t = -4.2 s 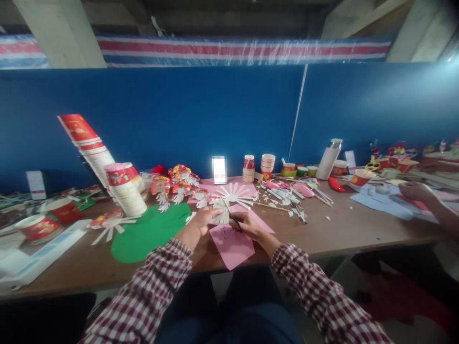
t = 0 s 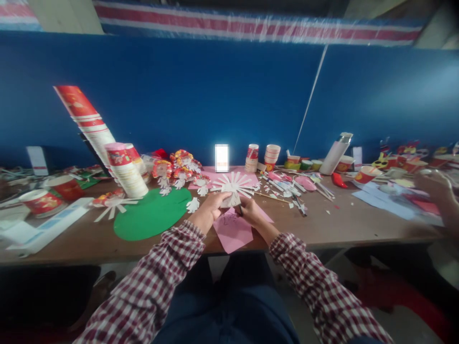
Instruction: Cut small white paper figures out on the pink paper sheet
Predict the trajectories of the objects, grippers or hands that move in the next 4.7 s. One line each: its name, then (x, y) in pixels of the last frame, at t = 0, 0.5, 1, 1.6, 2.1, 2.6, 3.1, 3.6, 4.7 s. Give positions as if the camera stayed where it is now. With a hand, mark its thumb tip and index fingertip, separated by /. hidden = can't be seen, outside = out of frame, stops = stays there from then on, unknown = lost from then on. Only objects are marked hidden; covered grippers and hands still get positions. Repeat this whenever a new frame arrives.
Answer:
right hand: (233, 207)/(235, 209) (234, 197)/(233, 195) (233, 199)/(232, 196) (231, 202)/(230, 198) (227, 208)/(225, 207) (228, 208)/(224, 208) (227, 208)/(225, 210) (227, 208)/(225, 210) (227, 208)/(231, 214)

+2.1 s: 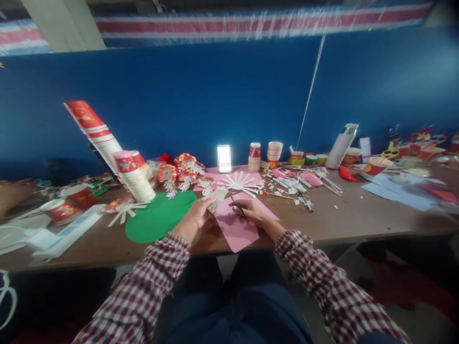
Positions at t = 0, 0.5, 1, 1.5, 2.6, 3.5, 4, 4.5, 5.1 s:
black-handled scissors: (237, 206) (236, 205) (236, 205) (237, 206) (237, 205) (246, 196) (245, 194) (240, 198) (247, 195)
white paper piece with drawn figure: (216, 199) (217, 199) (217, 200) (218, 199) (218, 199) (220, 199) hidden hidden (228, 195)
right hand: (231, 208)/(229, 207) (232, 208)/(229, 208) (231, 208)/(229, 209) (231, 207)/(230, 210) (231, 208)/(236, 214) (238, 198)/(237, 195) (238, 201)/(238, 194) (235, 207)/(234, 200) (240, 200)/(241, 194)

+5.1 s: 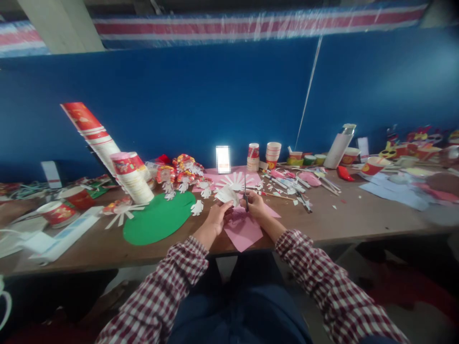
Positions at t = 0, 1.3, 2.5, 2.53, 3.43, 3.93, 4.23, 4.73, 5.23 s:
black-handled scissors: (246, 196) (245, 197) (237, 209) (236, 211) (235, 190) (235, 182) (232, 189) stops
white paper piece with drawn figure: (227, 196) (227, 197) (202, 191) (201, 191) (218, 186) (216, 176) (211, 178) (216, 179) (215, 179)
left hand: (236, 201)/(231, 200) (225, 194)/(228, 201) (214, 194)/(207, 197) (213, 194)/(207, 198) (228, 189)/(223, 190) (224, 178)/(220, 180) (219, 180)/(215, 183) (222, 182)/(219, 185) (223, 181)/(221, 185)
right hand: (239, 201)/(239, 195) (239, 201)/(239, 195) (229, 212)/(228, 208) (228, 215)/(227, 211) unknown

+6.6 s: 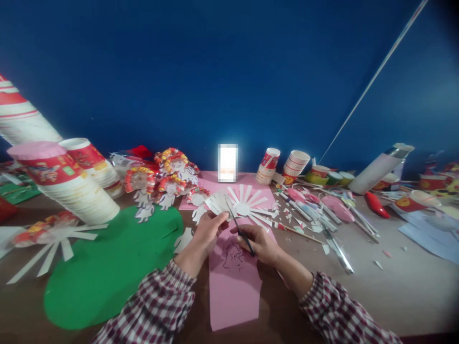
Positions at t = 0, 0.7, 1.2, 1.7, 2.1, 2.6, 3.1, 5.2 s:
left hand: (232, 212)/(225, 214) (224, 203)/(222, 211) (232, 211)/(225, 214) (233, 212)/(226, 213) stops

